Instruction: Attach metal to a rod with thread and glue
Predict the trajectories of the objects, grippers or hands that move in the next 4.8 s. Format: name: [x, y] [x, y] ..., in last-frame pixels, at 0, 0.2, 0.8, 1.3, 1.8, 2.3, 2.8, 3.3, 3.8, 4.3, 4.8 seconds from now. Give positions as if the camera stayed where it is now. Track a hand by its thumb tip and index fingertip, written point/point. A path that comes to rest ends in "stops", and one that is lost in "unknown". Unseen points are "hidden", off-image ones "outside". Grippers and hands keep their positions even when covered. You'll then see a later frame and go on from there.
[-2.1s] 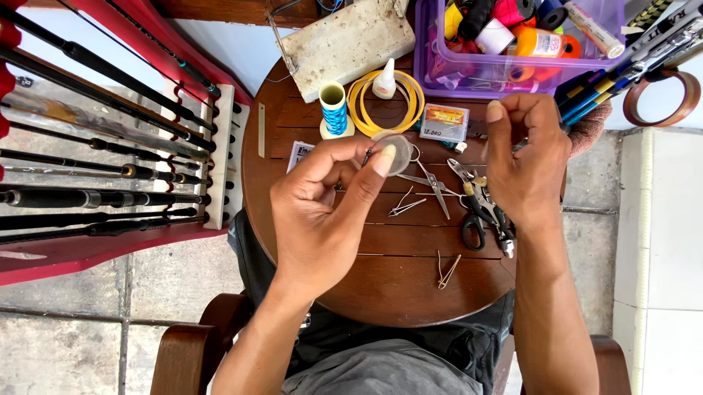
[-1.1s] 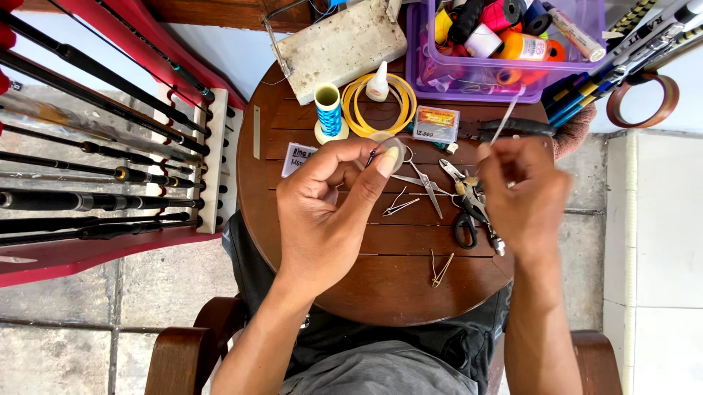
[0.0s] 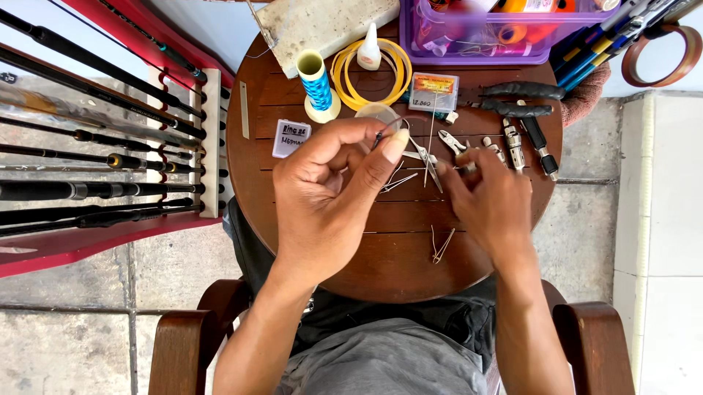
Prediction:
blue telescopic fishing rod with black tip: [378, 139] [402, 165] [439, 219] [501, 202] [470, 222] [465, 224] [466, 223] [465, 222] [466, 220] [437, 200] [464, 204]
metal nail clipper: [440, 247] [440, 247] [456, 256] [574, 230] [610, 229] [570, 242] [551, 243] [537, 242] [529, 238] [440, 246] [448, 263]
left hand: [396, 148]/[391, 141] [436, 170]/[437, 154] [498, 201]/[472, 167] [485, 216]/[457, 175] [505, 223]/[499, 219] [508, 236]/[507, 224] [504, 241]/[501, 229] [502, 242]/[498, 230] [499, 241]/[500, 227] [479, 212]/[478, 199] [502, 222]/[503, 207]
right hand: [438, 165]/[459, 166] [424, 237]/[450, 226] [450, 246]/[458, 252] [568, 230]/[562, 236] [629, 237]/[584, 230] [542, 270]/[616, 251] [528, 269]/[604, 261] [520, 265]/[596, 261] [523, 261]/[590, 261] [429, 250]/[448, 244] [477, 229]/[477, 209]

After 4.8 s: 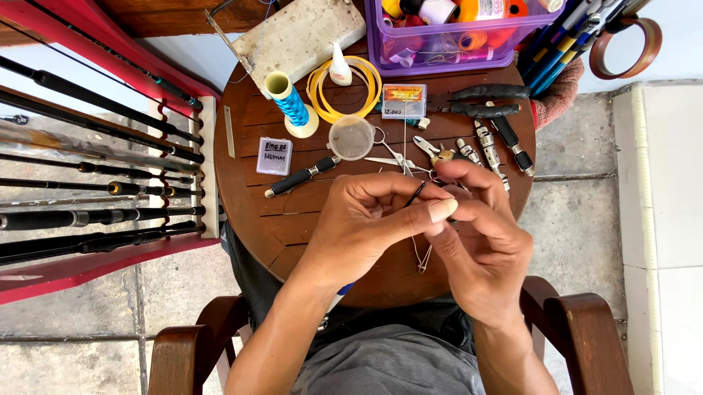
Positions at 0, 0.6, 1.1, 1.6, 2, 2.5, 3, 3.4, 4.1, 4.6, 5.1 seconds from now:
blue telescopic fishing rod with black tip: [413, 197] [370, 249] [361, 242] [358, 237] [401, 259] [418, 257] [407, 264] [408, 279] [425, 267] [436, 253] [416, 280]
left hand: [445, 211]/[449, 198] [423, 176]/[447, 193] [400, 162]/[420, 181] [385, 152]/[399, 172] [413, 168]/[475, 168] [425, 181]/[499, 204] [412, 193]/[452, 182] [427, 269]/[449, 237] [414, 262]/[437, 242] [433, 269]/[447, 243] [437, 261]/[446, 246]
right hand: [428, 220]/[428, 202] [528, 250]/[511, 248] [688, 262]/[664, 265] [619, 315]/[614, 312] [459, 264]/[455, 257] [468, 234]/[465, 223] [478, 225]/[474, 222] [537, 247]/[528, 235] [512, 236]/[503, 225] [519, 229]/[508, 218] [552, 217]/[541, 205]

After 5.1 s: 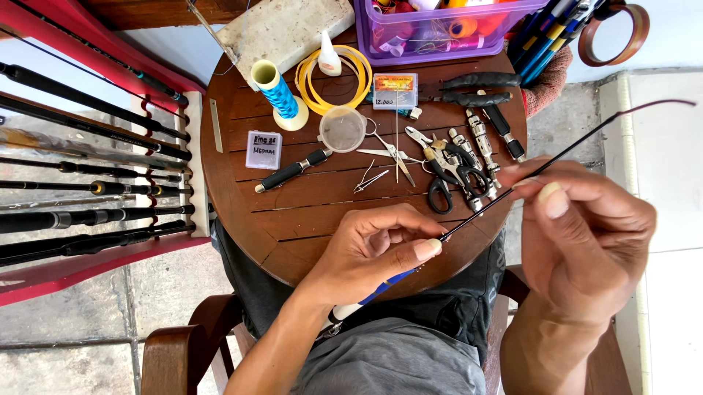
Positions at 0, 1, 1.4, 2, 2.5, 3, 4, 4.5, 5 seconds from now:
blue telescopic fishing rod with black tip: [412, 269] [456, 235] [466, 227] [402, 262] [404, 268] [397, 269] [374, 241] [377, 258] [470, 216]
thin black thread: hidden hidden hidden [315, 204] [318, 207] hidden hidden hidden [303, 352]
left hand: [433, 249]/[441, 234] [448, 249]/[451, 238] [459, 233]/[472, 232] [445, 223]/[459, 198] [460, 222]/[473, 197] [451, 217]/[464, 192] [430, 181]/[437, 152] [437, 200]/[444, 172] [473, 230]/[482, 207]
right hand: [547, 200]/[536, 188] outside unknown

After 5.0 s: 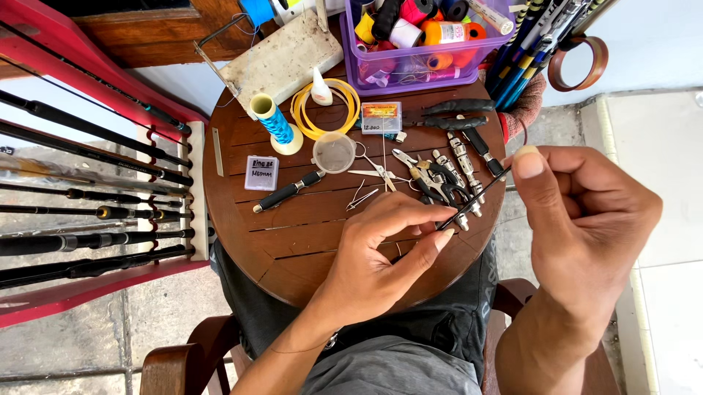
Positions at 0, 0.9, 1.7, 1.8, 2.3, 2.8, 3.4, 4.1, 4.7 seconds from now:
blue telescopic fishing rod with black tip: [445, 224] [381, 278] [425, 205] [424, 208] [389, 246] [389, 251] [397, 255] [426, 215] [368, 289]
thin black thread: [297, 350] [295, 331] [445, 230] [446, 228] [438, 217] [435, 217] [436, 215] [336, 287] [288, 325]
left hand: [447, 235]/[454, 214] [427, 232]/[432, 215] [418, 221]/[425, 202] [422, 226]/[425, 205] [426, 222]/[421, 185] [424, 219]/[417, 196] [425, 219]/[429, 198] [422, 233]/[426, 205] [419, 245]/[431, 217]
right hand: [522, 153]/[519, 162] [499, 227]/[480, 175] [467, 246]/[469, 241] [461, 244]/[466, 233] [451, 220]/[459, 219] [449, 218]/[457, 218] [447, 216]/[454, 219] [466, 235]/[455, 192] [454, 229]/[452, 205]

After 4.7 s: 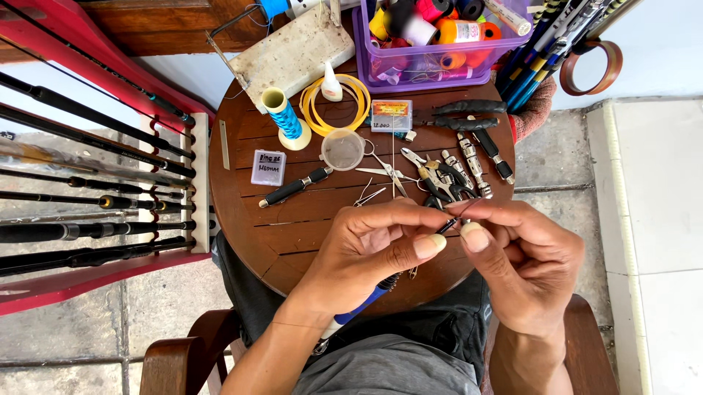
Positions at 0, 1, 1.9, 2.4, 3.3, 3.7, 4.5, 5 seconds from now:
blue telescopic fishing rod with black tip: [379, 291] [452, 208] [452, 218] [455, 214] [455, 219] [452, 227] [450, 223] [430, 204]
thin black thread: [297, 325] [308, 353] [468, 231] [466, 240] [459, 228] [457, 230] [455, 219] [462, 216]
left hand: [433, 248]/[446, 219] [442, 217]/[448, 223] [437, 215]/[442, 222] [441, 214]/[443, 223] [438, 218]/[439, 227] [442, 222]/[440, 234] [441, 228]/[447, 210] [421, 218]/[430, 192]
right hand: [468, 233]/[466, 208] [461, 221]/[475, 205] [483, 226]/[487, 220] [479, 229]/[484, 224] [469, 234]/[474, 216] [466, 236]/[478, 215] [466, 222]/[475, 205] [496, 226]/[498, 227]

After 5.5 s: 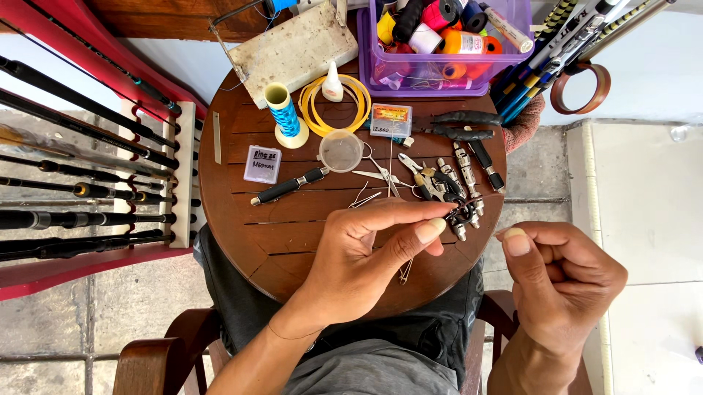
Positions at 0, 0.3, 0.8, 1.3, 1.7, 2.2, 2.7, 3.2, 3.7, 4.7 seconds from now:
blue telescopic fishing rod with black tip: [450, 215] [452, 220] [375, 298] [374, 294] [375, 292] [384, 289] [356, 312] [442, 220] [413, 204] [408, 231]
metal nail clipper: [404, 272] [404, 272] [404, 272] [404, 272] [404, 272] [404, 272] [404, 272] [404, 272] [404, 272] [489, 230]
left hand: [431, 230]/[450, 208] [433, 233]/[451, 220] [449, 247]/[455, 212] [444, 240]/[446, 230] [443, 234]/[446, 225] [444, 234]/[454, 238] [447, 233]/[455, 228] [459, 235]/[452, 218] [432, 218]/[426, 206] [441, 219]/[438, 204]
right hand: [513, 235]/[513, 235] [503, 235]/[504, 237] [503, 234]/[505, 236] [500, 238]/[505, 238] [497, 245]/[501, 243] [502, 239]/[507, 237] [499, 240]/[503, 238] [489, 231]/[492, 233] [418, 244]/[421, 233] [491, 253]/[548, 225]

